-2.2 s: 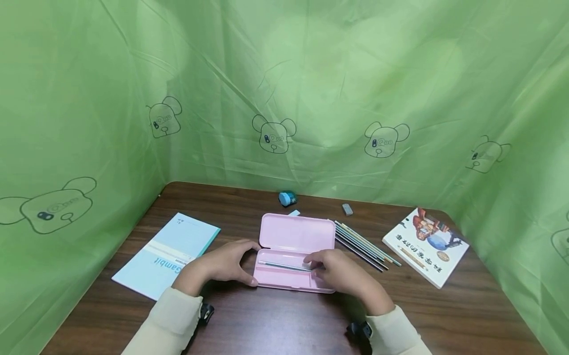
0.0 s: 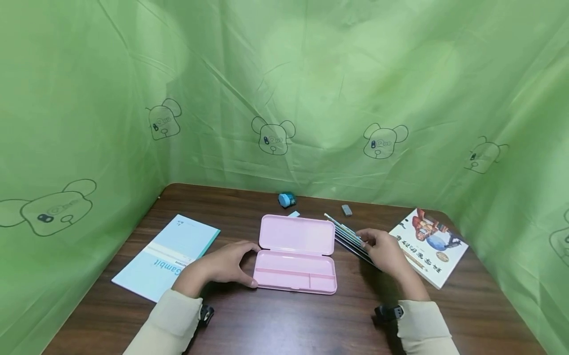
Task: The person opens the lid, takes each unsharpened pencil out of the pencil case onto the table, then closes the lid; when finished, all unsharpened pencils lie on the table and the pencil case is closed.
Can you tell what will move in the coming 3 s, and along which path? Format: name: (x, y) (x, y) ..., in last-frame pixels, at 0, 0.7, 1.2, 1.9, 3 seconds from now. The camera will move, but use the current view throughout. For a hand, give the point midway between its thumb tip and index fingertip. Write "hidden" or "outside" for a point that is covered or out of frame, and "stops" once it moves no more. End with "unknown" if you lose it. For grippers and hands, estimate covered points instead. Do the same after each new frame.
pink pencil case: (296, 254) (296, 254) (296, 254) (296, 254) (292, 270)
right hand: (359, 242) (356, 250) (356, 250) (342, 235) (310, 258)

